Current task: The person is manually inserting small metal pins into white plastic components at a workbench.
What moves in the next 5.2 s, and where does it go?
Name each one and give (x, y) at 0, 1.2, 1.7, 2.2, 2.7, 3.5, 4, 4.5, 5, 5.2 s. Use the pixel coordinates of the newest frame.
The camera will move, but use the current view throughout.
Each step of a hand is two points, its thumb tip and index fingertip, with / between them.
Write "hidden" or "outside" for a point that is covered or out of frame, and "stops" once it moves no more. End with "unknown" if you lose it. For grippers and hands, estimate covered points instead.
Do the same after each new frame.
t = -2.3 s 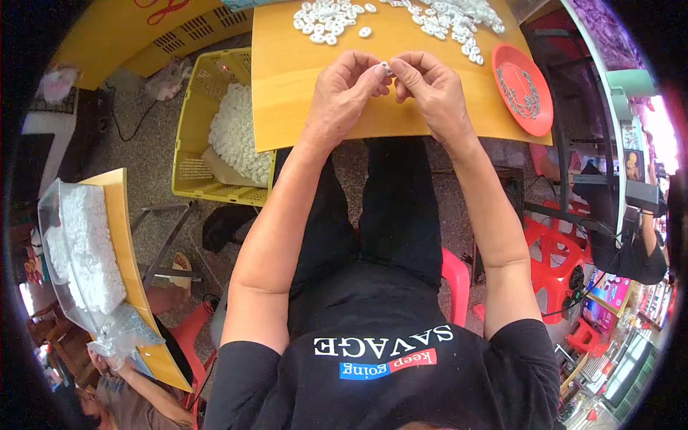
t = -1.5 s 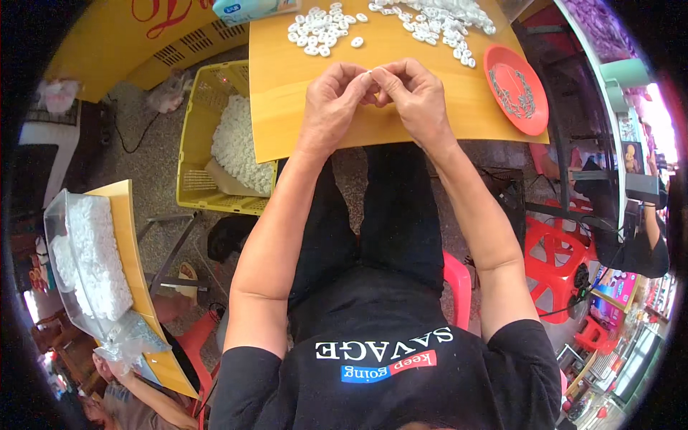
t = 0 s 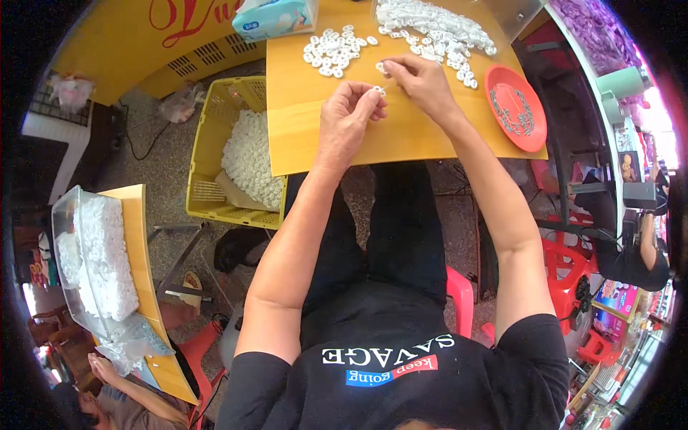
small white plastic piece: (380, 90) (380, 90) (376, 87) (372, 86) (368, 100) hidden hidden hidden hidden hidden
white oval plastic shell: (382, 68) (383, 86) (379, 83) (374, 83) (370, 97) hidden hidden hidden hidden hidden
small white plastic piece: hidden hidden hidden hidden hidden hidden hidden (402, 63) (383, 92) (378, 93)
left hand: (376, 91)/(377, 92) (377, 90)/(376, 94) (370, 88)/(373, 92) (372, 88)/(372, 89) (363, 99)/(381, 92) (245, 130)/(242, 115) (374, 102)/(375, 115) (384, 94)/(386, 96) (379, 94)/(380, 96) (375, 95)/(379, 97)
right hand: (386, 68)/(384, 64) (393, 87)/(391, 79) (386, 87)/(384, 81) (382, 85)/(378, 81) (384, 98)/(386, 76) (380, 77)/(374, 69) (402, 36)/(400, 32) (409, 60)/(411, 62) (388, 94)/(386, 99) (387, 97)/(389, 97)

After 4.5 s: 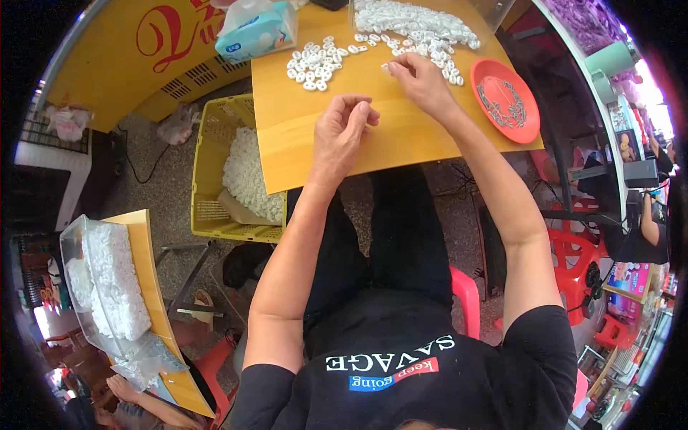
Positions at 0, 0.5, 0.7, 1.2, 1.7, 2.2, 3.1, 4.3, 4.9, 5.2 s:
small white plastic piece: (385, 68) (367, 100) (362, 102) (368, 111) (370, 114) (371, 112) (370, 112) (364, 107) (368, 107) (371, 108)
small metal pin: hidden hidden hidden hidden hidden hidden (507, 83) hidden (372, 107) (376, 107)
right hand: (391, 65)/(394, 66) (372, 102)/(371, 107) (370, 105)/(373, 105) (473, 87)/(474, 82) (500, 105)/(501, 103) (507, 100)/(507, 97) (514, 88)/(513, 83) (504, 84)/(503, 78) (382, 103)/(377, 104) (385, 101)/(379, 105)

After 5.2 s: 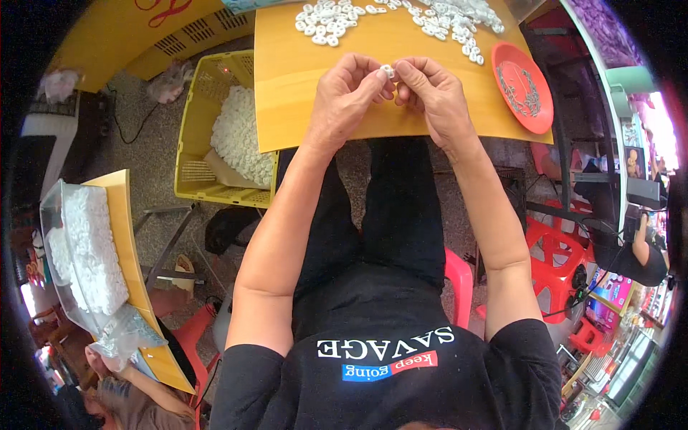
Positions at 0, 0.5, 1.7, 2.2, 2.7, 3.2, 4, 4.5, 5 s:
small white plastic piece: (387, 71) (386, 69) (378, 68) (376, 67) (368, 59) stops
white oval plastic shell: hidden hidden hidden hidden hidden (366, 16) (391, 45) (385, 48) (388, 53)
left hand: (385, 70)/(383, 72) (385, 69)/(382, 72) (378, 68)/(378, 71) (376, 69)/(374, 71) (367, 60)/(366, 62) (371, 62)/(370, 65) stops
right hand: (404, 65)/(395, 68) (403, 63)/(396, 65) (394, 66)/(398, 68) (389, 66)/(393, 70) (388, 19)/(386, 13) (376, 16)/(372, 12) (392, 49)/(396, 40) (397, 49)/(390, 50) (399, 54)/(394, 51)

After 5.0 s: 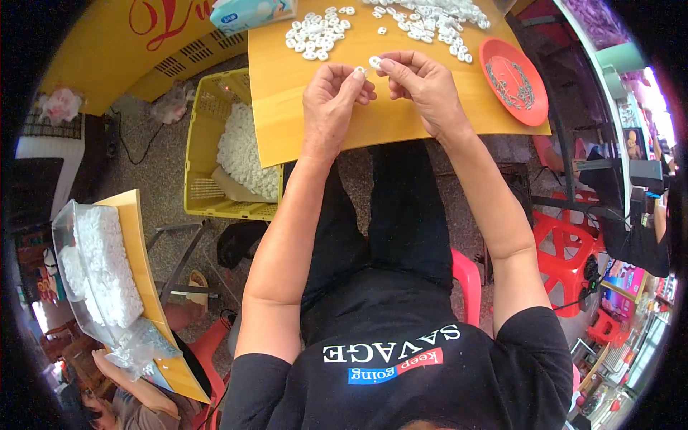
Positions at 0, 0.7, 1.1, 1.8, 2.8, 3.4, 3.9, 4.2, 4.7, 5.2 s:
small white plastic piece: (360, 71) (358, 70) (355, 67) (361, 63) (274, 88) hidden hidden hidden hidden hidden
white oval plastic shell: (375, 62) (364, 63) (357, 64) (361, 61) (274, 88) hidden hidden hidden hidden hidden
small white plastic piece: (382, 30) (382, 30) (382, 30) (382, 30) (382, 30) (380, 49) (378, 65) (373, 73) (374, 77) (376, 79)
right hand: (385, 62)/(381, 60) (373, 69)/(370, 58) (368, 68)/(363, 61) (370, 63)/(366, 53) (395, 78)/(382, 61) (381, 28)/(378, 24) (381, 61)/(375, 52) (377, 72)/(374, 57) (434, 41)/(431, 36) (528, 76)/(528, 73)

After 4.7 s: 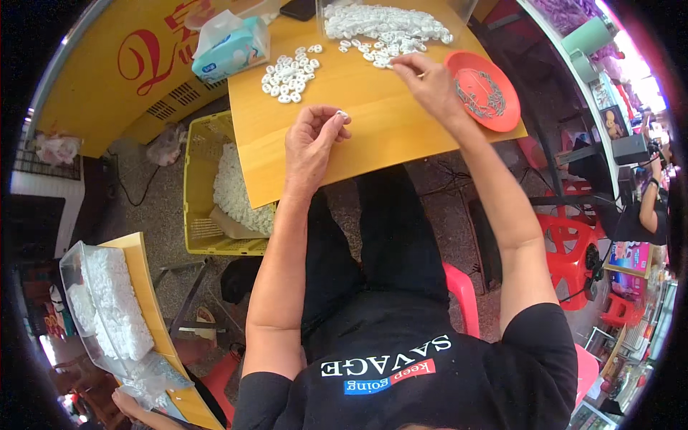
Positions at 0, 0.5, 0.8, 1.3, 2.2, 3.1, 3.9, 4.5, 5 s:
small metal pin: hidden hidden (480, 74) (446, 80) (346, 111) (347, 110) hidden hidden hidden
right hand: (398, 67)/(395, 61) (497, 81)/(496, 78) (484, 86)/(483, 81) (476, 77)/(477, 74) (352, 105)/(349, 108) (352, 103)/(349, 107) (350, 110)/(352, 112) (346, 108)/(350, 112) (354, 42)/(351, 39)

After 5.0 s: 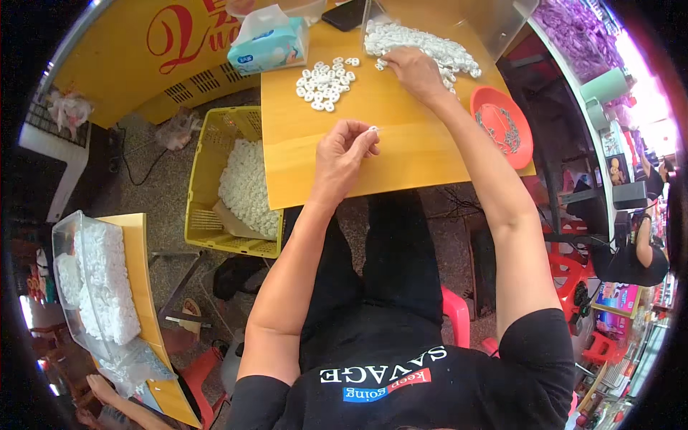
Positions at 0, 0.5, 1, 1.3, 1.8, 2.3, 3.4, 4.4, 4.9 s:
small white plastic piece: (373, 129) (374, 130) (374, 130) (374, 127) (370, 125) (369, 126) (368, 127) (364, 129) (349, 170)
white oval plastic shell: hidden hidden hidden hidden (382, 113) (382, 121) (373, 125) (366, 125) (349, 164)
small white plastic piece: (381, 66) (376, 76) (369, 73) (379, 80) stops
right hand: (389, 62)/(387, 58) (391, 63)/(391, 61) (369, 70)/(369, 65) (380, 69)/(376, 62) (388, 120)/(377, 105) (389, 119)/(377, 115) (381, 127)/(372, 115) (380, 125)/(371, 109) (365, 161)/(359, 117)

